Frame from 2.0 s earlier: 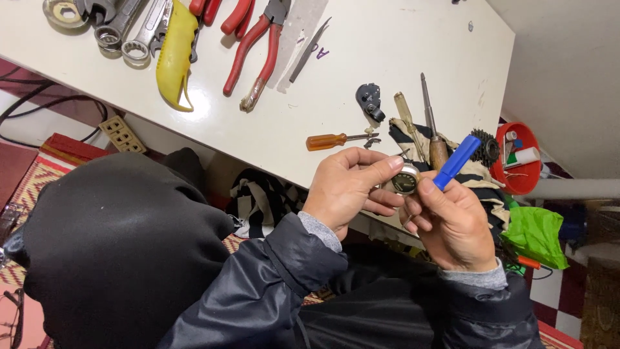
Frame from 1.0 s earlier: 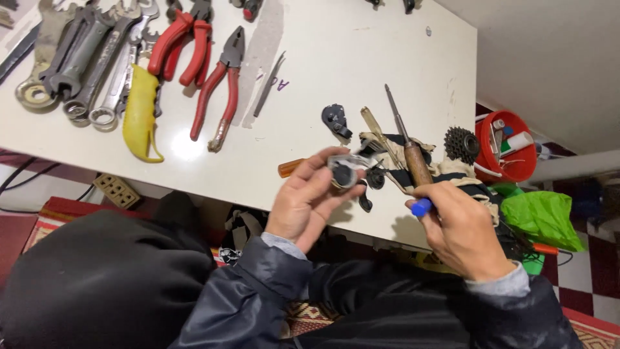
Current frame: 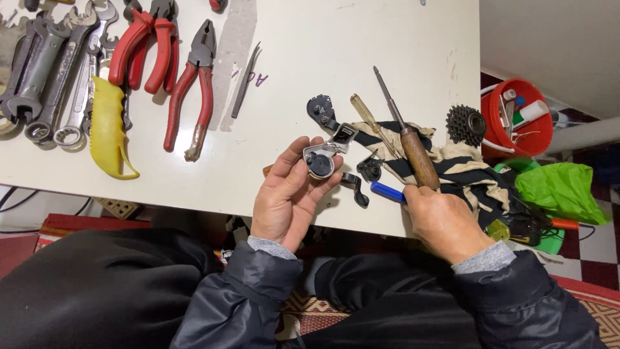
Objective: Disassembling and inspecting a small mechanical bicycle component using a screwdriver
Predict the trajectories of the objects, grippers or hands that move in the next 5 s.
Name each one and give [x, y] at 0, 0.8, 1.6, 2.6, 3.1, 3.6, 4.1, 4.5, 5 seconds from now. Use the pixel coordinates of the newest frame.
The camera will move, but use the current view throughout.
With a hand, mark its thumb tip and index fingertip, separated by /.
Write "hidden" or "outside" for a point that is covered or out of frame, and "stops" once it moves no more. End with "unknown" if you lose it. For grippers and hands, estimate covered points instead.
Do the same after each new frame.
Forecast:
silver metal shifter housing: [325, 156] [317, 158] [321, 161] [335, 174] [347, 172] [326, 156] stops
black ribbed gear disc: [369, 169] [369, 169] [373, 167] [363, 188] [353, 194] [327, 178] [329, 177] [327, 175] [332, 179]
left hand: [302, 163]/[306, 141] [295, 163]/[298, 141] [299, 167]/[304, 144] [319, 168]/[325, 164] [340, 180]/[340, 177] [316, 162]/[316, 167] [318, 163]/[316, 166] [318, 161]/[315, 166] [326, 163]/[323, 169]
right hand: [412, 205]/[415, 203] [398, 203]/[396, 182] [372, 175]/[374, 163] [386, 174]/[370, 172] [370, 176]/[363, 180] [347, 203]/[347, 195] [336, 206]/[336, 207] [337, 204]/[341, 205] [347, 182]/[346, 185]

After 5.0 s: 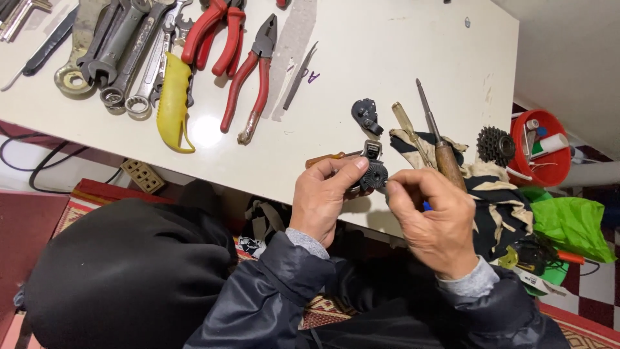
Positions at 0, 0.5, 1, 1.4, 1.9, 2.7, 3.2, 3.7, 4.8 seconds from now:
silver metal shifter housing: [370, 154] [373, 158] [375, 158] [375, 157] [373, 156] [376, 161] [376, 158] [380, 169] [382, 176]
black ribbed gear disc: [373, 175] [376, 179] [379, 180] [378, 179] [377, 179] [380, 184] [382, 180] [386, 180] [392, 176]
left hand: [369, 160]/[362, 165] [372, 167]/[363, 171] [372, 166]/[365, 171] [372, 166]/[364, 171] [371, 167]/[364, 172] [377, 169]/[367, 173] [374, 165]/[369, 169] [366, 172]/[367, 170] [361, 198]/[356, 170]
right hand: [390, 180]/[389, 183] [388, 177]/[388, 183] [391, 178]/[394, 170] [389, 177]/[392, 171] [388, 179]/[386, 174] [393, 182]/[390, 178] [396, 180]/[400, 166] [398, 182]/[404, 169] [408, 181]/[412, 168]

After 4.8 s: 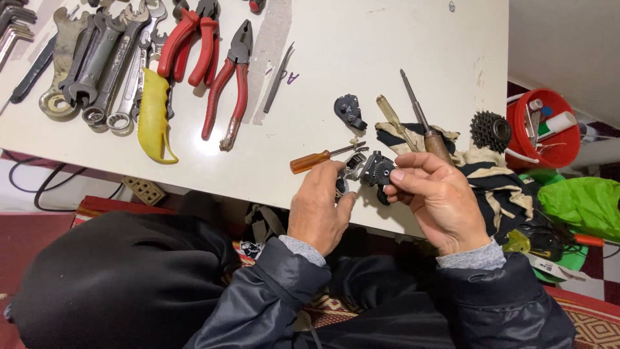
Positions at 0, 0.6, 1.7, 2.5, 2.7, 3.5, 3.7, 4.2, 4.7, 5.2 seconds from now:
black ribbed gear disc: [378, 171] [374, 174] [356, 168] [359, 177] [358, 176] [363, 175] [360, 179] [361, 176] [365, 179] [370, 180]
tiny metal nut: [386, 173] [380, 177] [338, 189] hidden hidden hidden hidden [361, 185] [368, 182] [375, 180]
left hand: [349, 195]/[343, 167] [341, 202]/[337, 169] [329, 156]/[363, 156] [340, 166]/[349, 159] [345, 165]/[350, 163] [344, 168]/[350, 164] [346, 168]/[355, 162] [343, 167]/[352, 169] [354, 170]/[357, 175] [355, 170]/[361, 175]
right hand: [393, 174]/[398, 160] [388, 177]/[391, 163] [364, 188]/[356, 181] [349, 192]/[348, 182] [337, 194]/[335, 191] [354, 194]/[353, 190] [340, 200]/[338, 195] [368, 191]/[365, 183] [372, 185]/[374, 182] [386, 176]/[386, 165]

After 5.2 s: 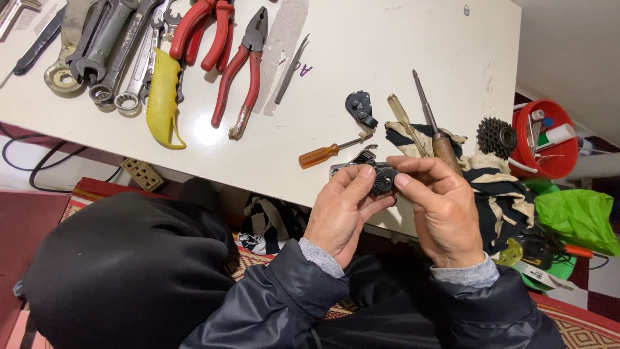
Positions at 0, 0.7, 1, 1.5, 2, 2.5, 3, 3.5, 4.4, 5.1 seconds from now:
black ribbed gear disc: [383, 180] [378, 179] [376, 177] [379, 176] [379, 177] [371, 180] [374, 183] [383, 184] [369, 172] [376, 175]
left hand: [368, 170]/[374, 175] [367, 171]/[368, 175] [366, 167]/[366, 169] [369, 168]/[370, 167] [366, 169]/[372, 168] [359, 164]/[379, 157] [360, 164]/[384, 161] [371, 168]/[382, 173] [358, 169]/[372, 171] [372, 176]/[372, 166]
right hand: [399, 177]/[400, 166] [387, 174]/[389, 169] [383, 178]/[383, 176] [389, 177]/[390, 182] [393, 181]/[390, 160] [370, 196]/[373, 174] [373, 201]/[376, 175] [389, 190]/[384, 159] [362, 205]/[355, 198] [397, 187]/[395, 186]

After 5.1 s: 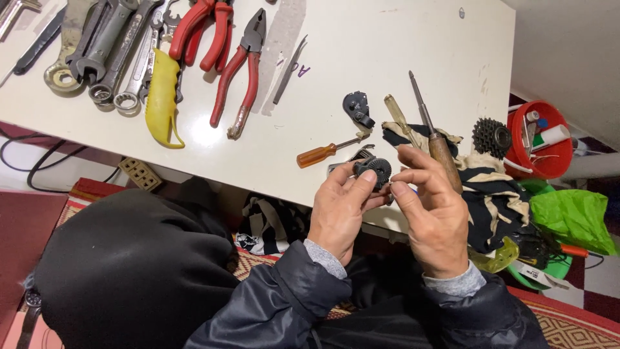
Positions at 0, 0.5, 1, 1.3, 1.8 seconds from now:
black ribbed gear disc: [375, 173] [384, 178] [384, 178] [384, 182] [381, 186]
left hand: [371, 174]/[371, 165] [384, 182]/[376, 163] [388, 183]/[383, 162] [391, 184]/[385, 167] [385, 185]/[383, 172]
right hand: [396, 184]/[393, 183] [396, 183]/[399, 186] [394, 185]/[399, 181] [401, 180]/[405, 174] [398, 183]/[398, 173]

